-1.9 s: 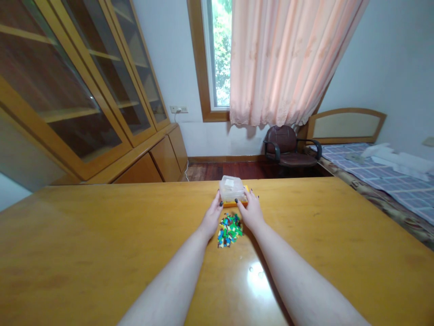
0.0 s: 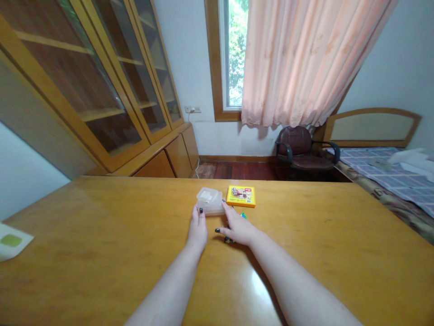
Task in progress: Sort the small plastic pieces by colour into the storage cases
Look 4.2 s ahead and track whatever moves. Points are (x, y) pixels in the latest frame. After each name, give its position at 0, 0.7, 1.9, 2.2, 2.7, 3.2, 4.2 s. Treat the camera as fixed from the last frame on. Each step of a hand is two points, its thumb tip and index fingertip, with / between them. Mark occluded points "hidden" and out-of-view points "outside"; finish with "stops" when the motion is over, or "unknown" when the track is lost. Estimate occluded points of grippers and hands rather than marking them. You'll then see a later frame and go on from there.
yellow plastic box: (241, 196) (253, 194) (267, 196) stops
clear plastic case with white label: (209, 197) (210, 197) (233, 186) (236, 185) (237, 186) (238, 185) (217, 193)
left hand: (202, 209)/(200, 202) (202, 208)/(199, 203) (218, 193)/(224, 189) (219, 192)/(224, 188) (223, 192)/(227, 190) (225, 192)/(227, 188) (210, 194)/(203, 188)
right hand: (218, 231)/(221, 201) (239, 204)/(248, 195) (249, 203)/(247, 197) (255, 202)/(253, 200) (247, 204)/(251, 192) (250, 200)/(251, 191) (227, 218)/(227, 198)

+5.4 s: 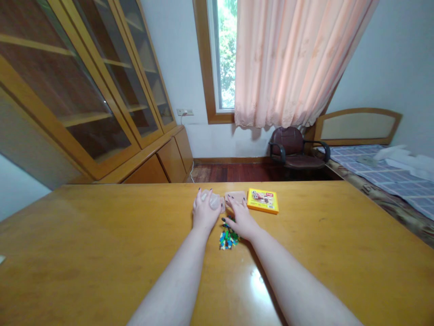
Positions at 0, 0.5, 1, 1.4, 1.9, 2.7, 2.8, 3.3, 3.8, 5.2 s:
yellow plastic box: (262, 200) (262, 200) (262, 200) (262, 200) (262, 200) (262, 200) (262, 200) (268, 199) (267, 198) (275, 200)
clear plastic case with white label: (211, 199) (184, 207) (188, 204) (188, 203) (179, 209) (164, 220) stops
clear plastic case: hidden hidden (189, 212) (195, 208) (192, 204) (192, 204) (192, 204) (196, 198) hidden (204, 196)
clear plastic case: (220, 206) (215, 205) (216, 196) (217, 197) (217, 197) (219, 192) (220, 192) stops
clear plastic case: (236, 198) (235, 198) (238, 197) (238, 197) (238, 197) (239, 193) (239, 193) (240, 193) (240, 193) (246, 191)
left hand: (219, 204)/(211, 191) (204, 202)/(194, 190) (233, 212)/(230, 199) (197, 205)/(194, 195) (174, 210)/(165, 207) (229, 210)/(223, 196) (228, 209)/(222, 195) (207, 208)/(201, 199) unknown
right hand: (226, 219)/(226, 197) (233, 211)/(234, 199) (236, 209)/(237, 197) (235, 209)/(239, 197) unknown

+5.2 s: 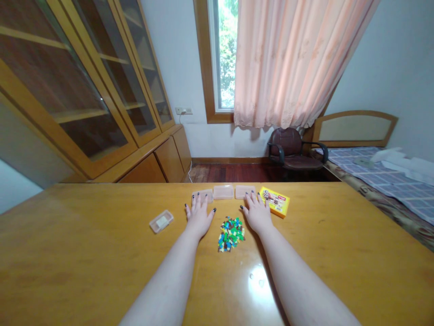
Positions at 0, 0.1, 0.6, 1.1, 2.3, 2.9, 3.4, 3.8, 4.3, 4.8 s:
clear plastic case with white label: (161, 221) (161, 221) (175, 211) (181, 207) stops
left hand: (213, 209)/(207, 197) (209, 209)/(201, 196) (203, 209)/(192, 199) (209, 208)/(204, 196) (199, 209)/(184, 201) (208, 205)/(207, 194) (245, 254)/(241, 217) (244, 241)/(245, 219) (233, 219)/(238, 212) (225, 214)/(231, 208)
right hand: (242, 206)/(247, 194) (242, 206)/(247, 194) (242, 206)/(247, 194) (243, 205)/(247, 195) (255, 200)/(264, 195) (249, 199)/(245, 198) (244, 200)/(242, 211) (240, 204)/(240, 214) stops

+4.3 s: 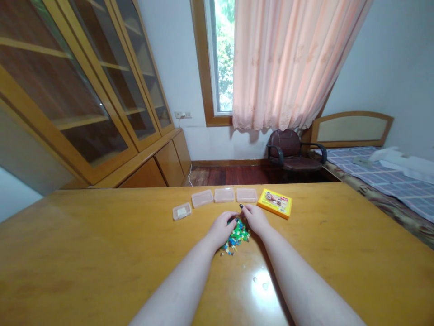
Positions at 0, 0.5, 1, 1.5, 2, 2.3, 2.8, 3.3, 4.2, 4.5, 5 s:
left hand: (235, 222)/(240, 214) (227, 216)/(233, 211) (227, 219)/(235, 216) (229, 218)/(236, 215) (233, 221)/(235, 211) (231, 217)/(230, 208) (230, 219)/(231, 210) (226, 218)/(231, 211) (222, 217)/(228, 215) (225, 219)/(232, 221) (227, 221)/(235, 222)
right hand: (242, 207)/(242, 216) (244, 206)/(242, 215) (242, 206)/(241, 217) (241, 207)/(238, 213) (242, 205)/(241, 216) (240, 206)/(240, 218) (238, 208)/(235, 214) (237, 210)/(233, 210) (243, 211)/(237, 208) (241, 216)/(236, 219) (241, 216)/(236, 218)

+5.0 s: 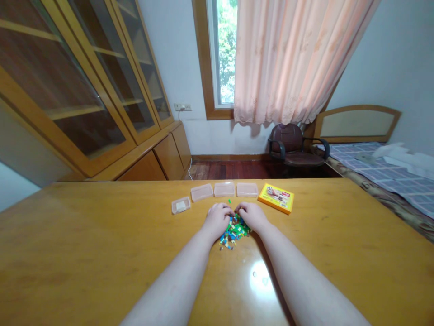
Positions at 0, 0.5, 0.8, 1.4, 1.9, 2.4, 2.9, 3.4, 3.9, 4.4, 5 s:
left hand: (227, 216)/(234, 217) (224, 213)/(231, 209) (222, 212)/(230, 210) (223, 212)/(230, 214) (228, 215)/(231, 204) (222, 214)/(231, 216) (226, 215)/(235, 218) (225, 214)/(233, 210) (227, 214)/(232, 211) (228, 216)/(233, 213) (225, 213)/(229, 214)
right hand: (241, 211)/(236, 213) (241, 210)/(236, 212) (240, 204)/(236, 207) (237, 205)/(237, 215) (238, 203)/(237, 211) (239, 202)/(239, 215) (238, 203)/(237, 212) (239, 202)/(240, 214) (239, 201)/(239, 212) (237, 203)/(240, 218) (235, 207)/(236, 217)

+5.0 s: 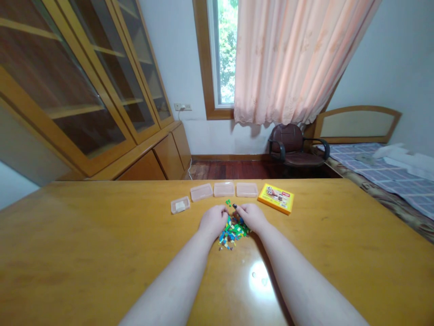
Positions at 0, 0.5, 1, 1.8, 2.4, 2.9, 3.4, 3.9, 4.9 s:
left hand: (225, 213)/(229, 214) (226, 214)/(231, 213) (223, 212)/(225, 217) (223, 213)/(227, 213) (238, 228)/(247, 217) (237, 222)/(245, 216) stops
right hand: (235, 207)/(235, 217) (236, 205)/(236, 213) (233, 212)/(230, 220) (235, 207)/(235, 216) (250, 196)/(244, 204) stops

